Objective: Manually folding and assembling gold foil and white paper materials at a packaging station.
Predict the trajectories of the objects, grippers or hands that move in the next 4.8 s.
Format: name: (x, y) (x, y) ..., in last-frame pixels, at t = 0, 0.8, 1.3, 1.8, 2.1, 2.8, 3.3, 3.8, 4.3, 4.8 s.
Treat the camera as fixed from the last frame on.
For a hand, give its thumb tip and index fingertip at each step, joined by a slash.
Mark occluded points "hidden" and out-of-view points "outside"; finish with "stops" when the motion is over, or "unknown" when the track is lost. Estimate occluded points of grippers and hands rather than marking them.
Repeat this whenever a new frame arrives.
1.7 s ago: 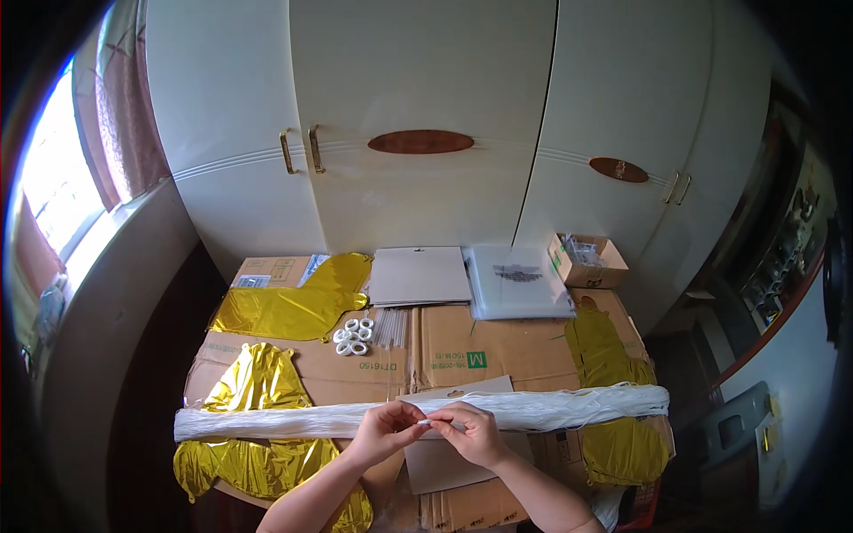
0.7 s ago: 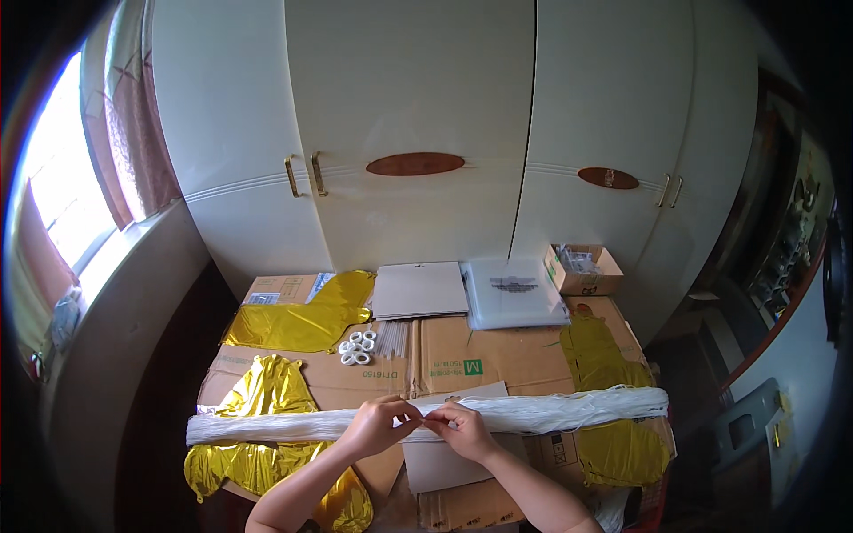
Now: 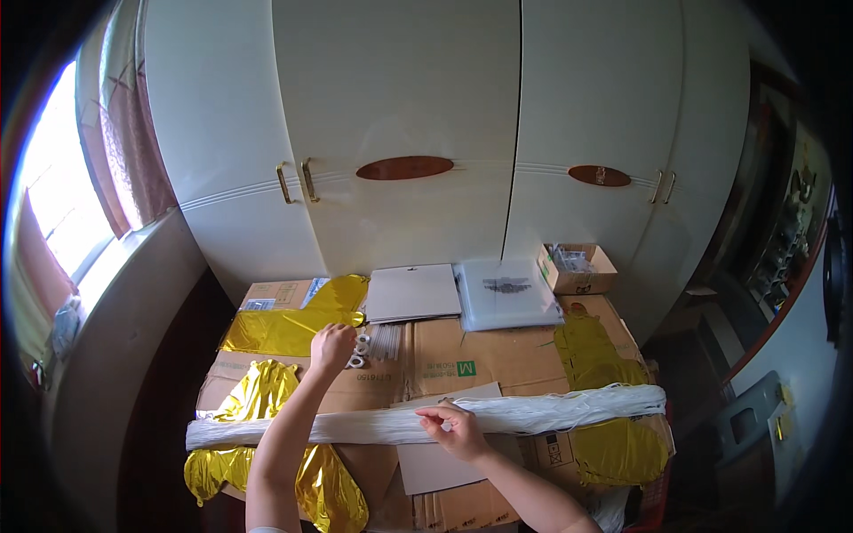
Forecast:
white ribbon strand wound into a coil: hidden hidden (417, 405) (419, 400) (422, 411) (429, 407) (437, 400) (455, 389) (417, 398) (408, 406)
left hand: (352, 338)/(352, 338) (374, 372)/(374, 369) (399, 406)/(399, 402) (411, 415)/(410, 409) (418, 420)/(418, 409) (431, 420)/(433, 419) (431, 401)/(434, 407) (465, 403)/(468, 397) (388, 377)/(394, 381) (401, 408)/(408, 403)
right hand: (423, 422)/(420, 414) (441, 405)/(439, 402) (436, 412)/(434, 409) (430, 417)/(428, 404) (431, 418)/(432, 412) (445, 424)/(435, 391) (435, 416)/(434, 397) (437, 431)/(434, 402) (441, 410)/(437, 422) (437, 407)/(435, 408)

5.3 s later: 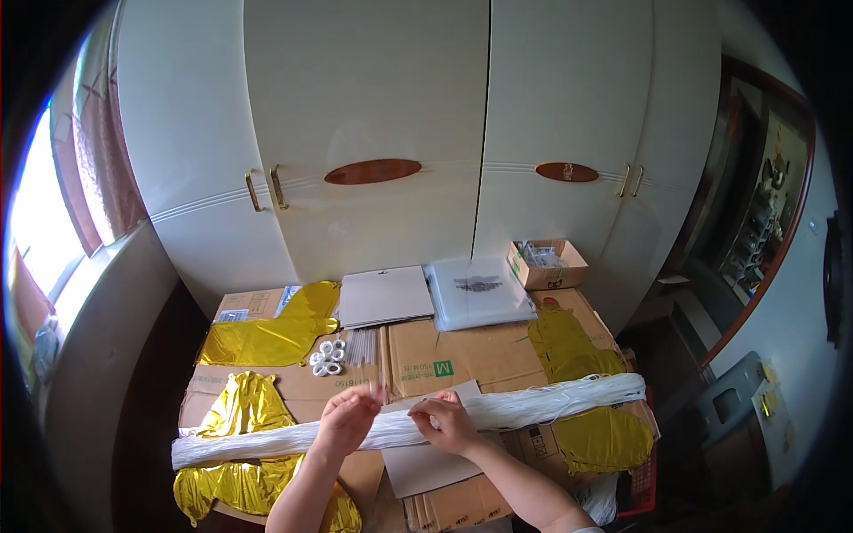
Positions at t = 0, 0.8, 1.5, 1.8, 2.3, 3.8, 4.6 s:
white ribbon strand wound into a coil: (382, 394) (377, 414) (372, 376) (364, 397) (366, 374) (392, 425) (406, 427)
left hand: (359, 395)/(370, 397) (369, 406)/(370, 426) (372, 391)/(373, 396) (345, 396)/(357, 405) (367, 400)/(375, 391) (383, 423)/(395, 432) (401, 429)/(407, 432)

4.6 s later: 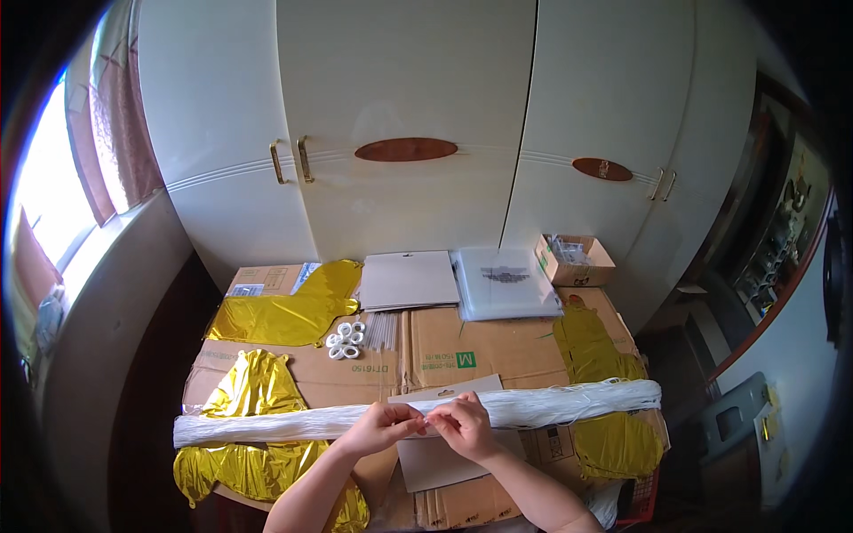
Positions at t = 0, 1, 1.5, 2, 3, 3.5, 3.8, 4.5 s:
white ribbon strand wound into a coil: (424, 420) (425, 404) (428, 416) (429, 402) (423, 418) (388, 378) (347, 337) (343, 339)
left hand: (418, 421)/(424, 424) (413, 417)/(426, 407) (423, 425)/(426, 416) (416, 419)/(427, 400) (418, 425)/(412, 411) (392, 377)/(388, 375) (347, 343)/(346, 341) (345, 344)/(349, 339)
right hand: (432, 416)/(435, 415) (431, 414)/(435, 413) (431, 415)/(437, 412) (434, 412)/(433, 404) (431, 418)/(429, 409) (437, 404)/(439, 395) (440, 402)/(439, 392) (439, 406)/(438, 400)

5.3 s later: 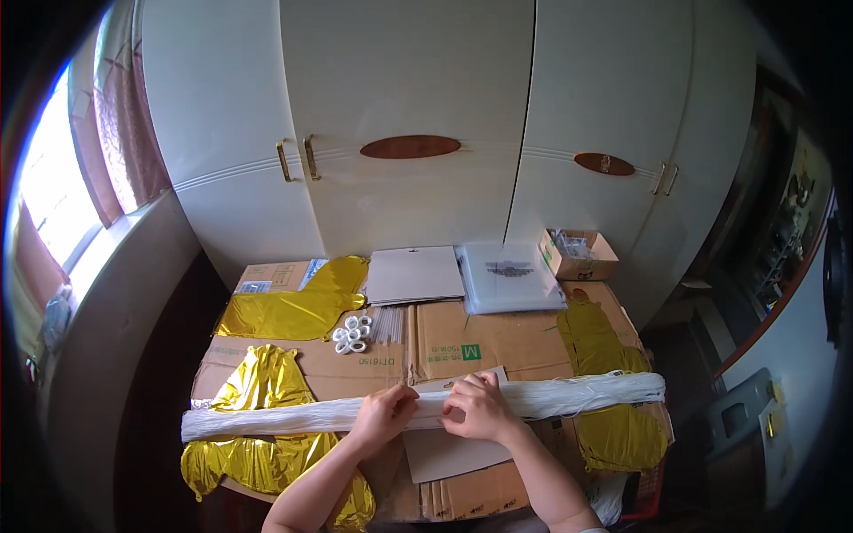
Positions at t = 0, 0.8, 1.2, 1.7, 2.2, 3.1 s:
white ribbon strand: (429, 398) (433, 404) (435, 401) (447, 393) (417, 411) (411, 393)
left hand: (414, 404)/(413, 396) (421, 410)/(420, 405) (419, 413)/(417, 409) (413, 410)/(414, 405) (419, 427)/(422, 422) (364, 384)/(371, 388)
right hand: (445, 416)/(453, 412) (443, 414)/(448, 413) (447, 400)/(451, 397) (486, 383)/(483, 385) (432, 417)/(429, 413) (445, 411)/(447, 400)

